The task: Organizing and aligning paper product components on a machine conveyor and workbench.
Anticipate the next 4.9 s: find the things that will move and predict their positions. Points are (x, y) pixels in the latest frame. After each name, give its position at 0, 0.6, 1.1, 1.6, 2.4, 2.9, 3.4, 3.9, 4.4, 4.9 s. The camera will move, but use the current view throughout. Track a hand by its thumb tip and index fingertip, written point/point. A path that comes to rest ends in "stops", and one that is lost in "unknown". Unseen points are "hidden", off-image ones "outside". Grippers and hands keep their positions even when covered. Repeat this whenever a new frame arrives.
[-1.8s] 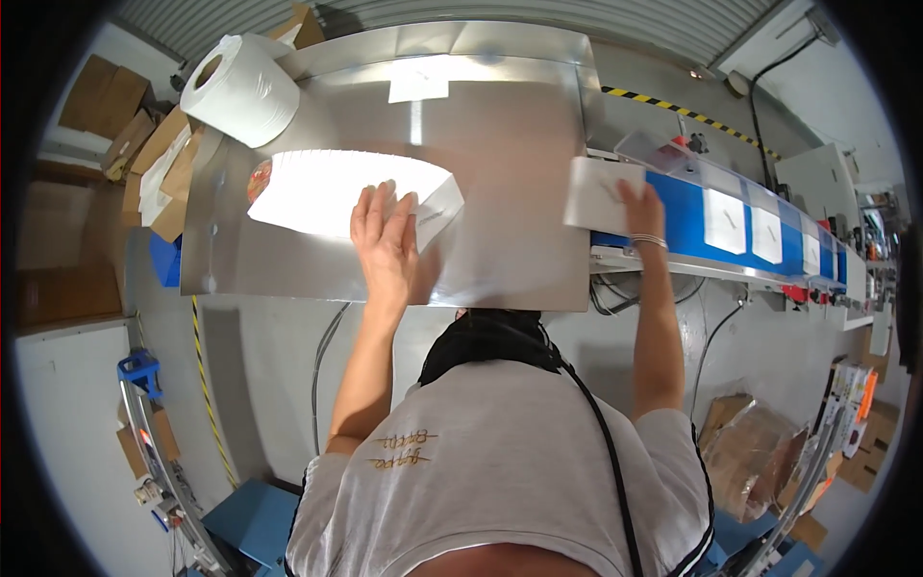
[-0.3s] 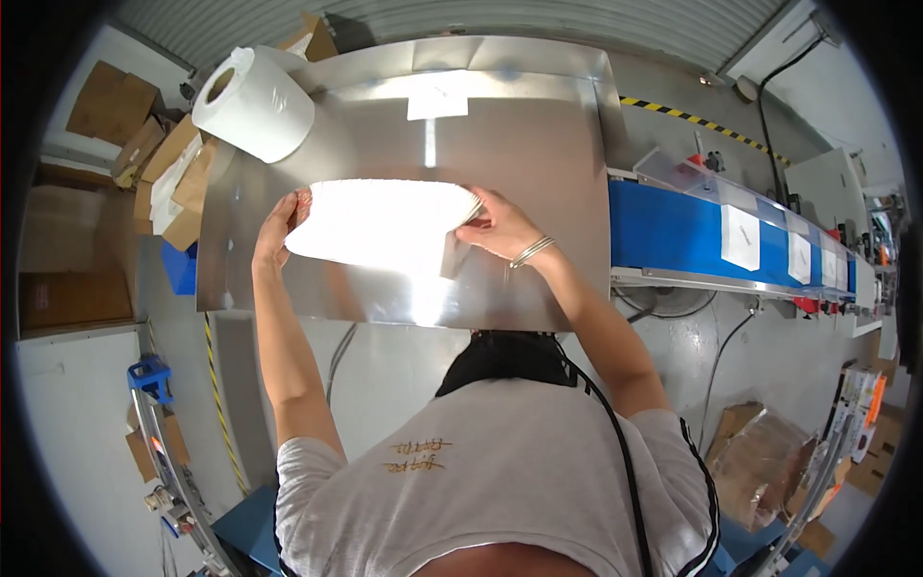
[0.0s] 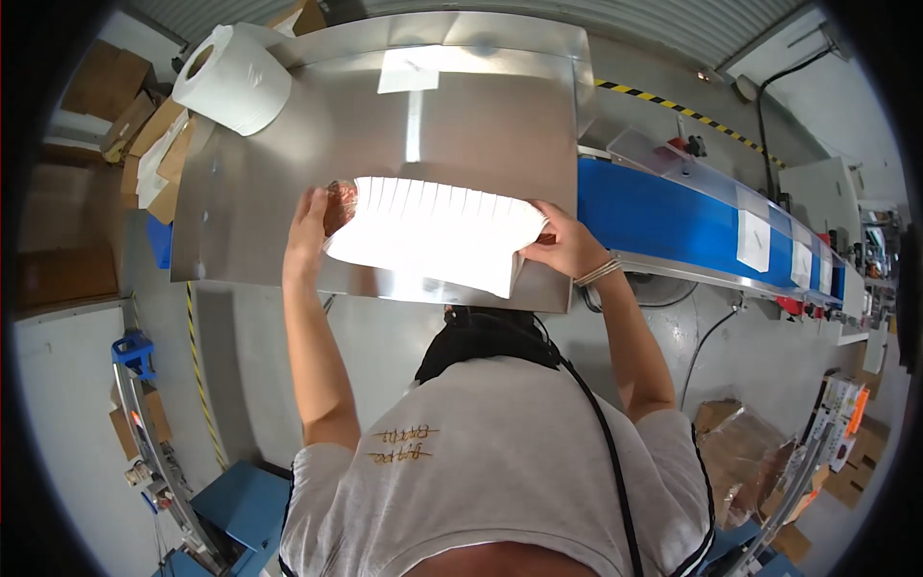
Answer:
row of folded white napkins: (433, 234) (446, 233) (446, 234) (447, 227) (431, 225) (427, 230) (429, 227) (417, 221) stops
white napkin bundle: hidden (672, 263) (669, 225) (829, 308) (829, 308) (829, 308) (829, 308) hidden hidden hidden
white napkin bundle: hidden hidden hidden (706, 292) (833, 316) (833, 316) (833, 316) (833, 316) (833, 316) hidden
white napkin bundle: hidden hidden hidden hidden (669, 289) (823, 304) stops
white napkin bundle: hidden hidden hidden hidden hidden (512, 240) (633, 210) (757, 263) stops
white napkin bundle: hidden hidden hidden hidden hidden hidden hidden (693, 318) (675, 215) (833, 313)
white napkin bundle: hidden hidden hidden hidden hidden hidden hidden hidden (494, 228) (566, 239)
left hand: (322, 190)/(330, 189) (526, 263)/(537, 239) (507, 270)/(515, 243) (513, 266)/(524, 238) (500, 261)/(497, 236) (482, 260)/(493, 241) (463, 257)/(475, 230) (476, 257)/(474, 226) (460, 255)/(471, 230) (447, 251)/(442, 221)
right hand: (518, 249)/(518, 198) (554, 244)/(547, 212) (668, 203)/(670, 207) (550, 247)/(544, 210) (545, 240)/(542, 212) (609, 219)/(617, 188) (631, 195)/(639, 196) (512, 240)/(511, 207) (644, 200)/(667, 181) (561, 212)/(566, 205)

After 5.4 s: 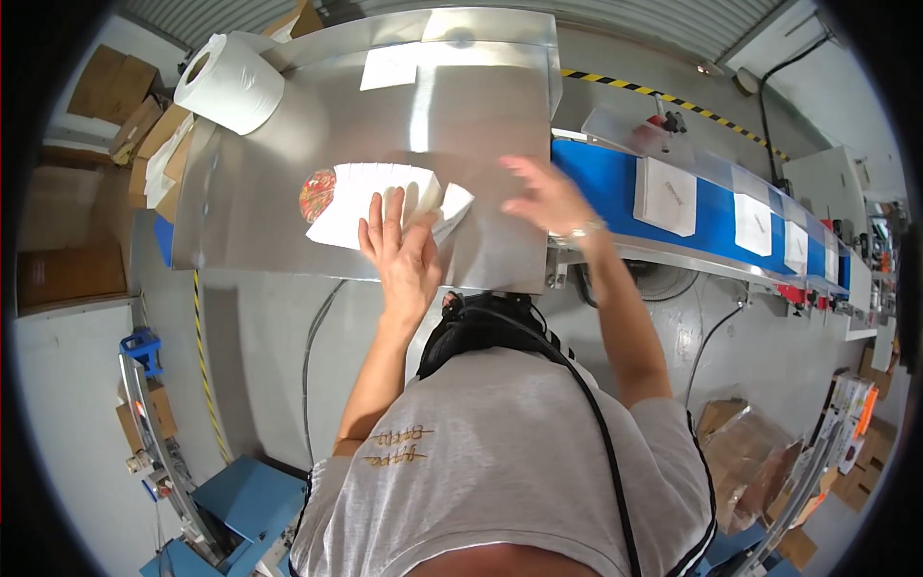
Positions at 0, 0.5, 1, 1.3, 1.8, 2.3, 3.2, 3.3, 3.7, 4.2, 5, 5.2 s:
row of folded white napkins: (375, 201) (379, 199) (371, 193) (370, 196) (363, 195) (364, 196) (366, 193) (366, 193) (358, 184) (358, 190) (360, 190) (418, 182)
white napkin bundle: (453, 209) (602, 185) (738, 221) (738, 221) (738, 221) (738, 221) (738, 221) (738, 221) hidden hidden hidden hidden
white napkin bundle: hidden hidden (412, 187) (559, 184) (777, 243) (777, 243) (777, 243) (777, 243) (777, 243) (777, 243) hidden hidden
white napkin bundle: hidden hidden hidden hidden (430, 201) (611, 185) (738, 222) stops
white napkin bundle: hidden hidden hidden hidden hidden hidden (609, 182) (613, 182) (804, 241) stops
white napkin bundle: hidden hidden hidden hidden hidden hidden hidden hidden (368, 198) (614, 180) (739, 207) (739, 207)
white napkin bundle: hidden hidden hidden hidden hidden hidden hidden hidden hidden hidden (515, 193) (627, 189)
left hand: (423, 234)/(432, 212) (404, 222)/(403, 194) (417, 228)/(416, 199) (387, 227)/(389, 200) (403, 229)/(409, 207) (380, 223)/(385, 199) (369, 219)/(372, 196) (370, 219)/(373, 198) (383, 217)/(368, 189) (360, 218)/(358, 196) (356, 212)/(345, 191) (392, 209)/(392, 191)
right hand: (516, 204)/(512, 168) (621, 177)/(629, 179) (459, 211)/(450, 176) (587, 174)/(591, 181) (454, 211)/(444, 176) (632, 180)/(647, 177) (632, 178)/(650, 175) (626, 176)/(645, 168) (428, 207)/(424, 177) (630, 177)/(655, 171) (530, 171)/(535, 168) (645, 176)/(660, 170)

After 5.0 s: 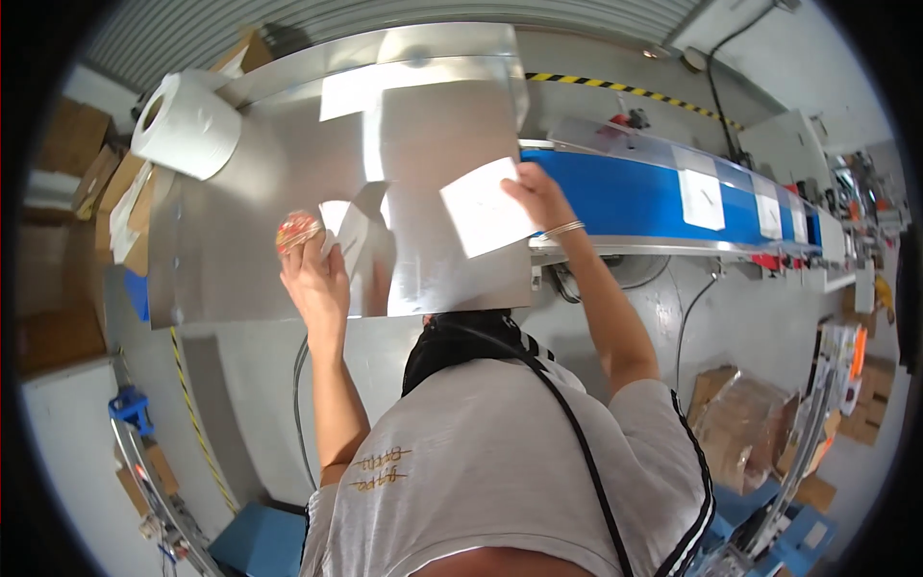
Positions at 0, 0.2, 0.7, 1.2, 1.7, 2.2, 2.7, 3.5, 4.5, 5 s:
row of folded white napkins: (343, 231) (402, 216) (552, 247) (655, 189) (727, 216) (727, 216) hidden hidden hidden hidden
white napkin bundle: (487, 206) (594, 186) (757, 219) (757, 219) (757, 219) (757, 219) hidden hidden hidden hidden
left hand: (336, 250)/(323, 230) (373, 243)/(371, 224) (513, 241)/(515, 220) (535, 239)/(529, 221) (524, 236)/(520, 231) (566, 265)/(572, 257) (577, 475)/(586, 472) (554, 561)/(560, 561) stops
right hand: (503, 185)/(507, 181) (614, 174)/(627, 166) (546, 233)/(543, 211) (664, 170)/(676, 169) (625, 305)/(638, 298) (573, 404)/(585, 401) (512, 536)/(524, 532) outside outside outside

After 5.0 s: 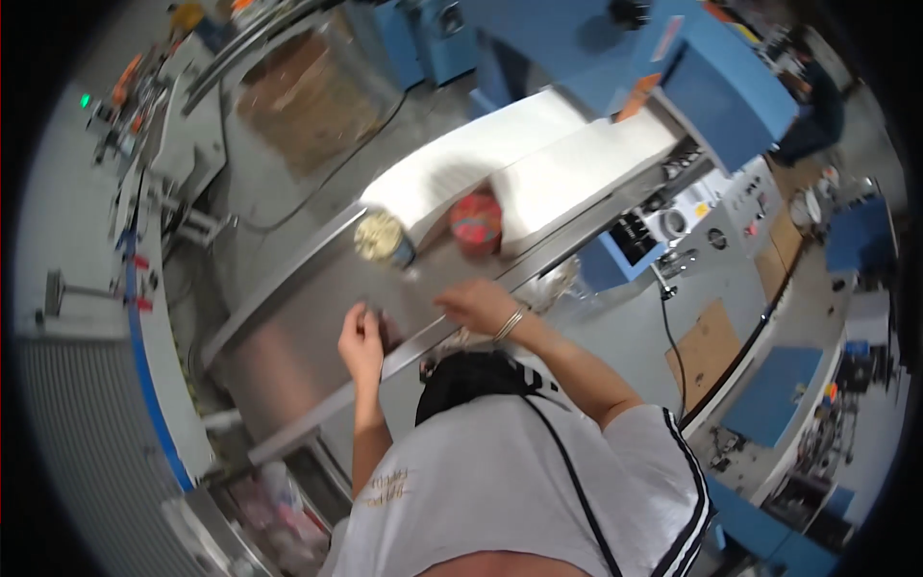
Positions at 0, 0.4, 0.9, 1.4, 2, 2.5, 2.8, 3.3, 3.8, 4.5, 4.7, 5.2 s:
red wrapped can: (476, 222) (476, 222) (471, 230) (471, 244) (482, 238) (481, 251) (482, 252) (475, 264) (476, 263) (474, 255) stops
left hand: (367, 317)/(359, 306) (426, 270)/(416, 243) (486, 256)/(475, 226) (489, 266)/(475, 236) (499, 265)/(475, 229) (497, 278)/(473, 246) (500, 280)/(472, 246) (489, 290)/(464, 257) (491, 287)/(466, 256) (493, 289)/(463, 254) (430, 285)/(400, 257) (408, 265)/(361, 229)
right hand: (447, 314)/(440, 306) (491, 249)/(481, 230) (524, 249)/(512, 227) (514, 249)/(501, 226) (510, 253)/(514, 232) (531, 230)/(517, 214) (538, 228)/(526, 214) (545, 225)/(555, 203) (540, 228)/(546, 213) (535, 233)/(554, 211) (529, 238)/(550, 211) (423, 243)/(432, 213)

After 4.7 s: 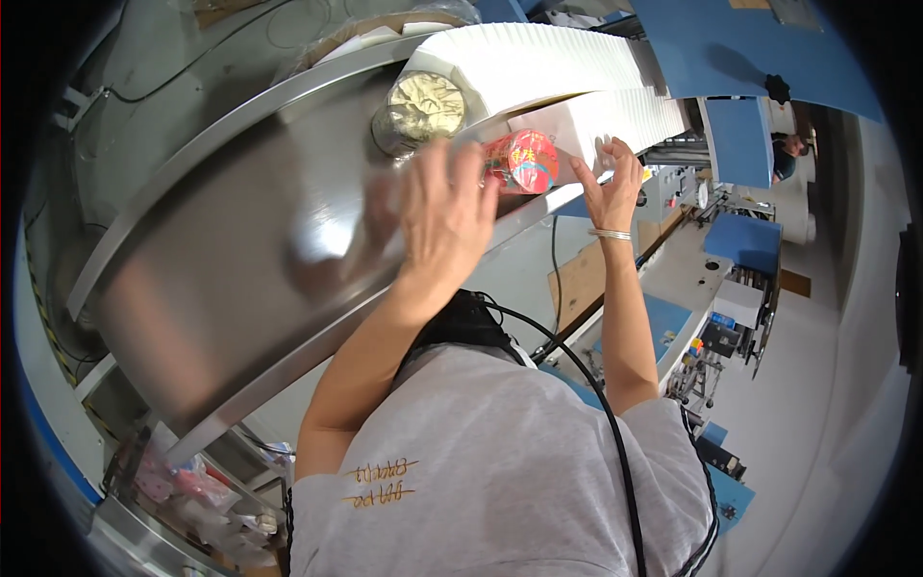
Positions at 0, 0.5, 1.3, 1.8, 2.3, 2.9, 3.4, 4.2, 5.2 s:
can with gold foil top: (423, 110) (429, 112) (419, 177) (393, 165) hidden hidden (392, 105) (403, 99) hidden
left hand: (491, 186)/(475, 141) (440, 149)/(398, 79) (434, 102)/(465, 78) (431, 93)/(462, 77) (431, 102)/(459, 77) (414, 106)/(437, 74) (400, 127)/(414, 82) (413, 139)/(425, 80) (418, 87)/(437, 72)
right hand: (571, 162)/(606, 149) (485, 129)/(520, 100) (498, 146)/(514, 132) (389, 186)/(430, 152) (418, 194)/(433, 177) (417, 160)/(438, 124) (431, 166)/(451, 129) (468, 192)/(472, 178) (570, 161)/(576, 142)

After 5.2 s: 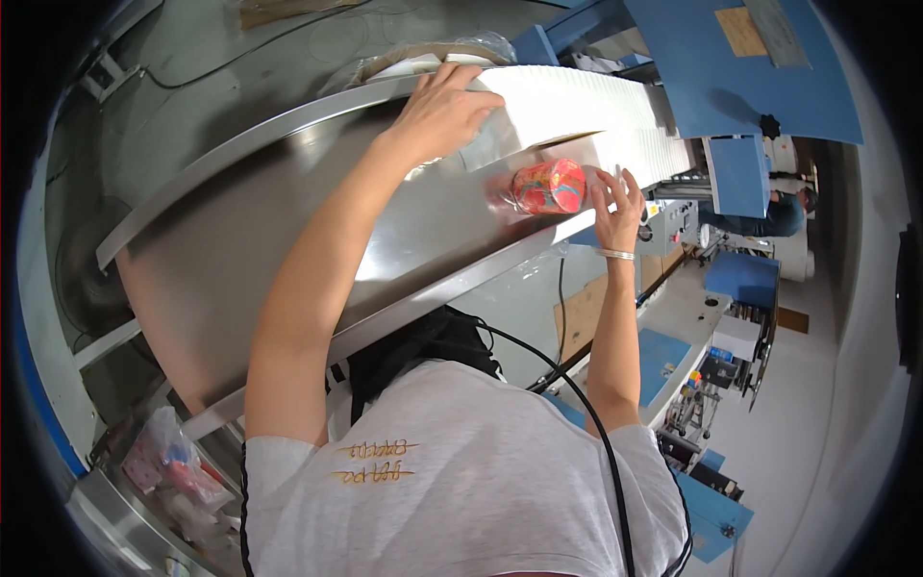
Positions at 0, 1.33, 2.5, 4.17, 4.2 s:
left hand: (479, 111)/(495, 101) (453, 242)/(451, 237) (390, 211)/(386, 211) (429, 236)/(432, 236) (428, 237)/(432, 235)
right hand: (594, 189)/(600, 174) (455, 289)/(463, 271) unknown

